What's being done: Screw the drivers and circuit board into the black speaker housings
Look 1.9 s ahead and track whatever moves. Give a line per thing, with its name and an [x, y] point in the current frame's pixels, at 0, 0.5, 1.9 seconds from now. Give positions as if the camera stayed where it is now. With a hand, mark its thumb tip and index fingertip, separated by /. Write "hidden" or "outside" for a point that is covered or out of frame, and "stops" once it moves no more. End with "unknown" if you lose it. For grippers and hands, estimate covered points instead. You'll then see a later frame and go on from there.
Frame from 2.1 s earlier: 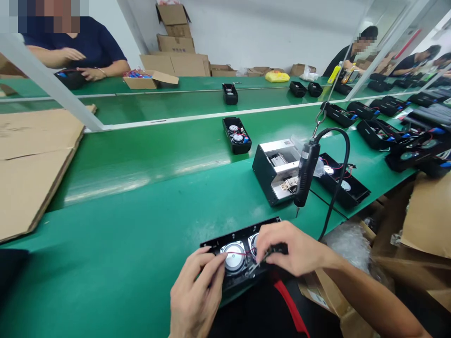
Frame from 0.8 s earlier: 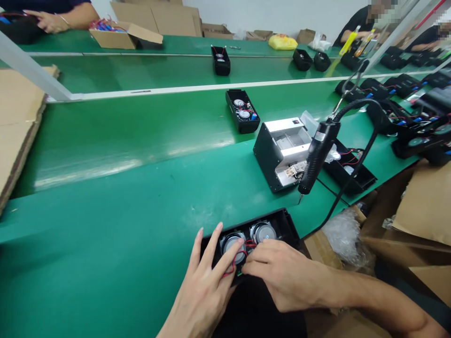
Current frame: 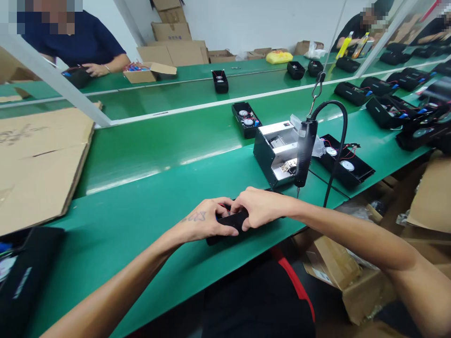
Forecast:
black electric screwdriver: [305, 153] [305, 153] [381, 129]
left hand: [237, 233]/[220, 231] [239, 234]/[222, 234] [244, 240]/[244, 241]
right hand: [245, 229]/[235, 222] [243, 236]/[231, 220] [328, 136]/[338, 127]

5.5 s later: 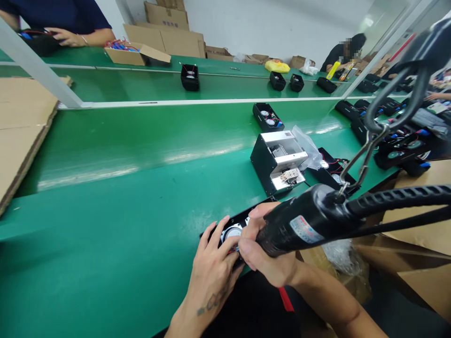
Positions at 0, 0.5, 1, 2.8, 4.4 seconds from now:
black speaker housing with two drivers: [240, 233] [240, 230] [239, 230] [233, 240] [232, 238]
black electric screwdriver: [296, 223] [310, 236] [309, 238] [369, 191] [347, 156]
left hand: [242, 251]/[244, 252] [243, 252]/[244, 249] [243, 252]/[243, 251] [225, 269]/[228, 264] [252, 254]/[250, 242]
right hand: [237, 248]/[244, 230] [236, 259]/[254, 258] [234, 261]/[260, 266] [328, 194]/[334, 187] [317, 157]/[327, 147]

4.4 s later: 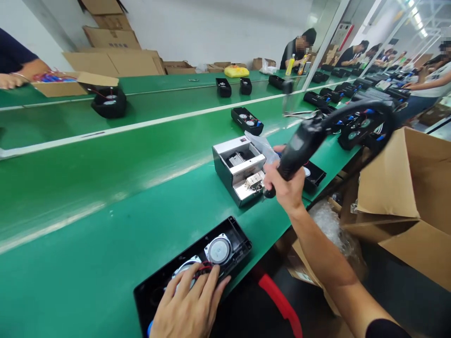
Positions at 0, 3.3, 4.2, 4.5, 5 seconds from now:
black speaker housing with two drivers: [196, 272] [166, 230] [152, 153] stops
black electric screwdriver: [296, 155] [258, 176] stops
left hand: [219, 285]/[219, 269] [156, 265]/[160, 272] unknown
right hand: [261, 166]/[270, 152] [246, 226]/[247, 217] unknown

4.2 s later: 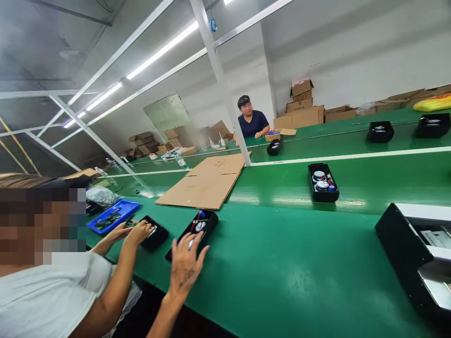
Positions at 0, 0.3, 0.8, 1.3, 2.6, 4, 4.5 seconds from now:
black speaker housing with two drivers: [195, 233] [201, 240] [311, 295] [366, 311] [356, 306] [373, 320] [368, 332]
left hand: [206, 246]/[204, 233] [213, 256]/[212, 243] [308, 325]/[320, 327] [306, 315]/[320, 322] outside [340, 331]/[331, 320] outside

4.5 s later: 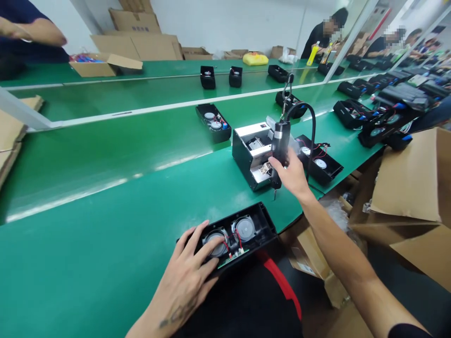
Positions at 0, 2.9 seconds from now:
black speaker housing with two drivers: [229, 239] [222, 228]
black electric screwdriver: [280, 155] [263, 231]
left hand: [223, 273]/[218, 266] [227, 257]/[231, 253]
right hand: [270, 159]/[277, 151] [208, 262]/[215, 237]

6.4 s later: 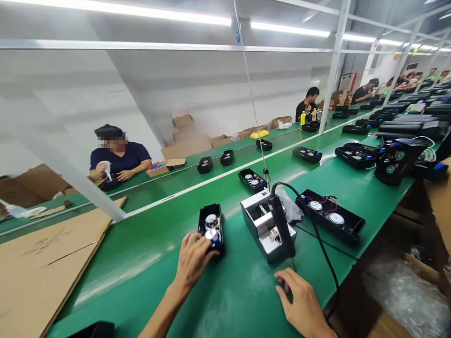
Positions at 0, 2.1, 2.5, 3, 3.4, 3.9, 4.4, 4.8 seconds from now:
black speaker housing with two drivers: [211, 228] [210, 211] stops
black speaker housing with two drivers: [92, 331] [235, 335] [242, 329] [236, 322] [240, 319] [240, 320] [246, 312] [246, 315]
left hand: [216, 246]/[212, 249] outside outside outside outside outside outside/[236, 311] outside/[236, 315]
right hand: [281, 284]/[275, 281] [299, 336]/[288, 308] [256, 336]/[252, 321] outside outside outside [254, 335]/[236, 321] [252, 336]/[239, 326]

